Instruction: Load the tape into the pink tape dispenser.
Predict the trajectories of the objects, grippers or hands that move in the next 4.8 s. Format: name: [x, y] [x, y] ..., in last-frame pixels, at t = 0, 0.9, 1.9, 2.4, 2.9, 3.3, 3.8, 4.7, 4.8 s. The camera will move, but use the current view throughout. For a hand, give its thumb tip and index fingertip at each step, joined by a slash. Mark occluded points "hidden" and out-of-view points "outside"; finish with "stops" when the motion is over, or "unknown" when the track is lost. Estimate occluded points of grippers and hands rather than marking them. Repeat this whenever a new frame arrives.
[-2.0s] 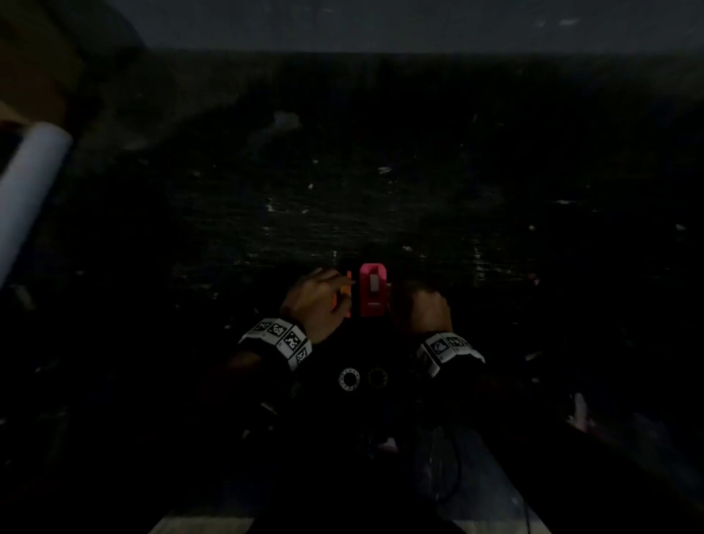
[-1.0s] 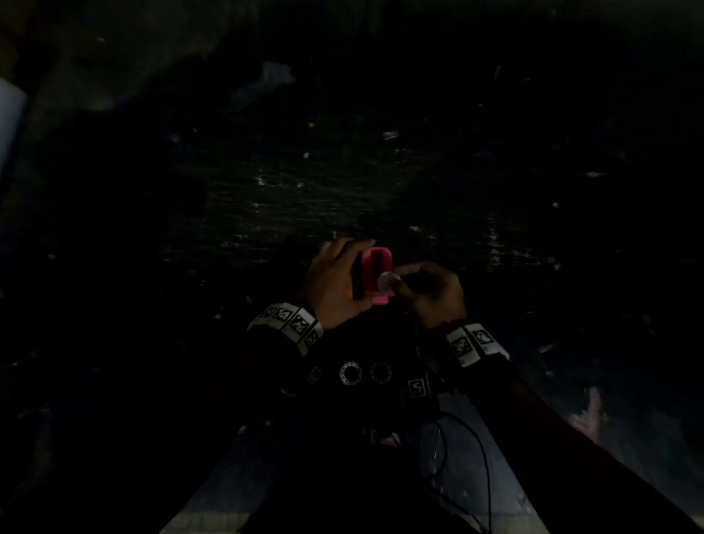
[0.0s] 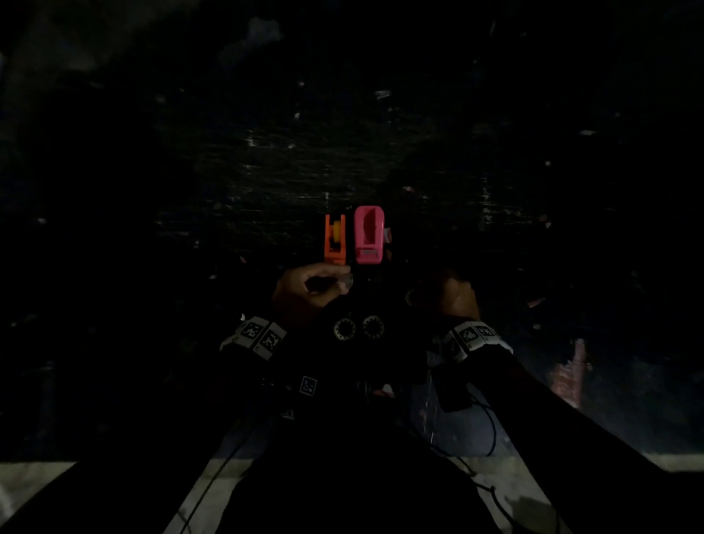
white tape roll: [373, 327] [368, 292] [376, 294] [378, 291] [374, 285] [370, 280] [369, 279] hidden hidden
small translucent tape spindle: [344, 282] [330, 313] [363, 292] [365, 290] [364, 284] [360, 282] [369, 279] hidden hidden
left hand: [342, 281]/[347, 271] [328, 318]/[333, 304] [358, 295]/[360, 278] [364, 294]/[367, 282] [363, 295]/[364, 276] [362, 293]/[374, 273] [364, 273]/[364, 256] [368, 254]/[364, 206] [367, 252]/[363, 205]
right hand: [417, 294]/[422, 285] [370, 307]/[372, 276] [375, 308]/[376, 279] [376, 304]/[376, 272] [377, 296]/[375, 269] [370, 289]/[376, 271] [379, 282]/[382, 269] [372, 202]/[385, 199] [369, 201]/[380, 199]

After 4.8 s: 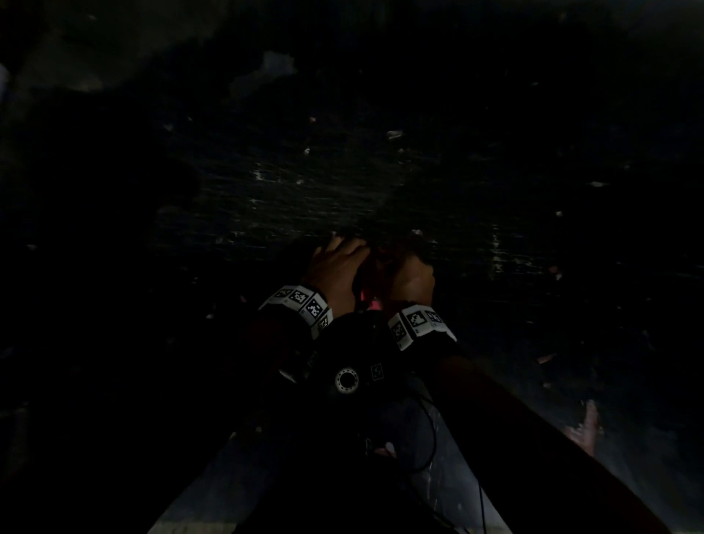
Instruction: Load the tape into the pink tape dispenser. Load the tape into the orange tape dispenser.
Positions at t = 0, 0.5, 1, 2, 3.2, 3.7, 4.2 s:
left hand: [375, 300]/[371, 249] [376, 306]/[374, 252] [370, 309]/[373, 254] [373, 309]/[377, 260] [359, 313]/[361, 240] [336, 321]/[339, 260] [334, 337]/[337, 254]
right hand: [380, 251]/[391, 247] [381, 271]/[389, 265] [392, 298]/[393, 265] [389, 302]/[390, 302] [379, 301]/[386, 284] [377, 297]/[390, 279] [355, 309]/[353, 258]

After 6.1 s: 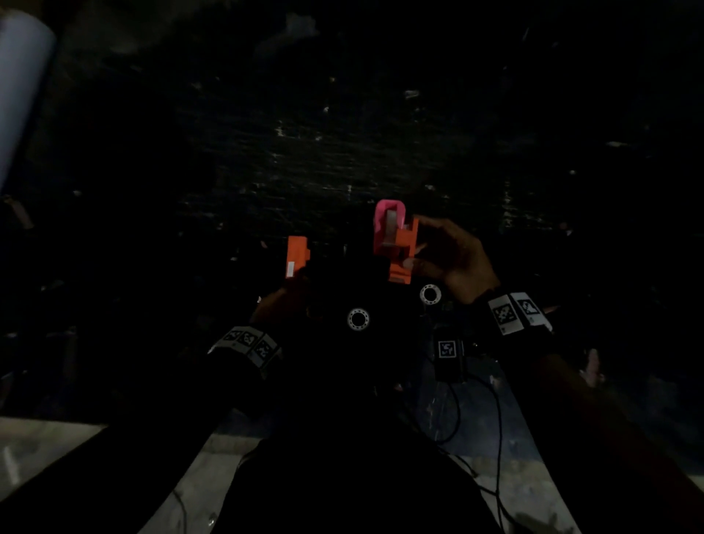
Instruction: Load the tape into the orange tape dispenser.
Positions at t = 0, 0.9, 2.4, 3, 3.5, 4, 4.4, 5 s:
orange tape dispenser body: [405, 252] [418, 290] [386, 269] [388, 261] [392, 263] [392, 261] stops
orange dispenser side plate: [297, 257] [297, 257] [296, 256] [355, 249] [367, 254] [371, 257] stops
white tape roll: [357, 318] [371, 274] [386, 251] [388, 244] [392, 245] stops
left hand: [323, 305]/[320, 280] [362, 292]/[368, 253] [303, 268]/[289, 223] [352, 263]/[355, 212] [364, 267]/[368, 210] [369, 266]/[372, 210] [375, 267]/[380, 210] [375, 263]/[380, 206]
right hand: [408, 269]/[415, 227] [421, 307]/[430, 258] [389, 282]/[395, 230] [391, 275]/[400, 222] [396, 277]/[402, 225] [398, 275]/[406, 220] [400, 276]/[407, 222] [395, 273]/[403, 216]

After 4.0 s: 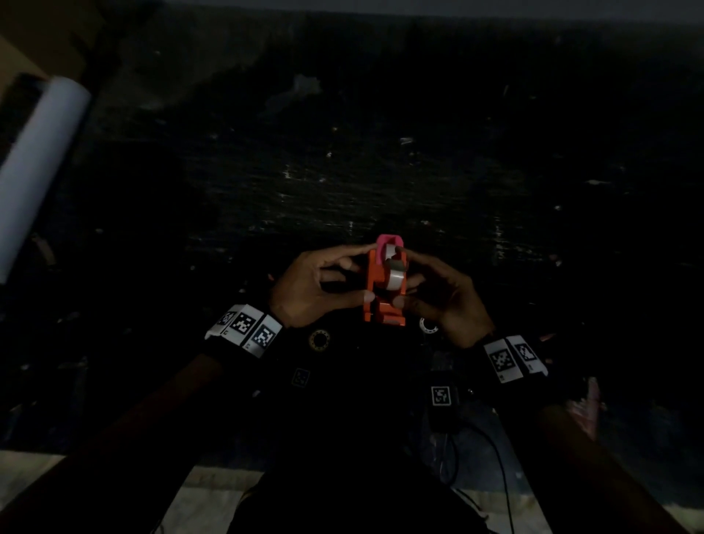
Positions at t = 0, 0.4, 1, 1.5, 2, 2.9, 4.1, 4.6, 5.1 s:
orange tape dispenser body: [391, 290] [390, 288] [388, 285] [388, 280] [385, 286] [358, 261] stops
orange dispenser side plate: [372, 285] [375, 284] [375, 282] [375, 276] [373, 281] [351, 258] stops
white tape roll: [395, 276] [397, 274] [392, 272] [392, 267] [390, 273] [359, 254] hidden [360, 251] [360, 251]
left hand: [370, 294]/[372, 243] [375, 295]/[379, 243] [375, 292]/[379, 240] [371, 288]/[375, 236] [372, 292]/[374, 240] [351, 265]/[352, 234] [343, 285]/[354, 238] [344, 284]/[365, 234] [346, 284]/[365, 234]
right hand: [397, 303]/[403, 252] [398, 304]/[404, 254] [394, 301]/[400, 249] [396, 297]/[400, 248] [390, 304]/[397, 256] [358, 260]/[368, 235] [362, 250]/[363, 244] [360, 286]/[359, 288] [358, 285]/[370, 277]

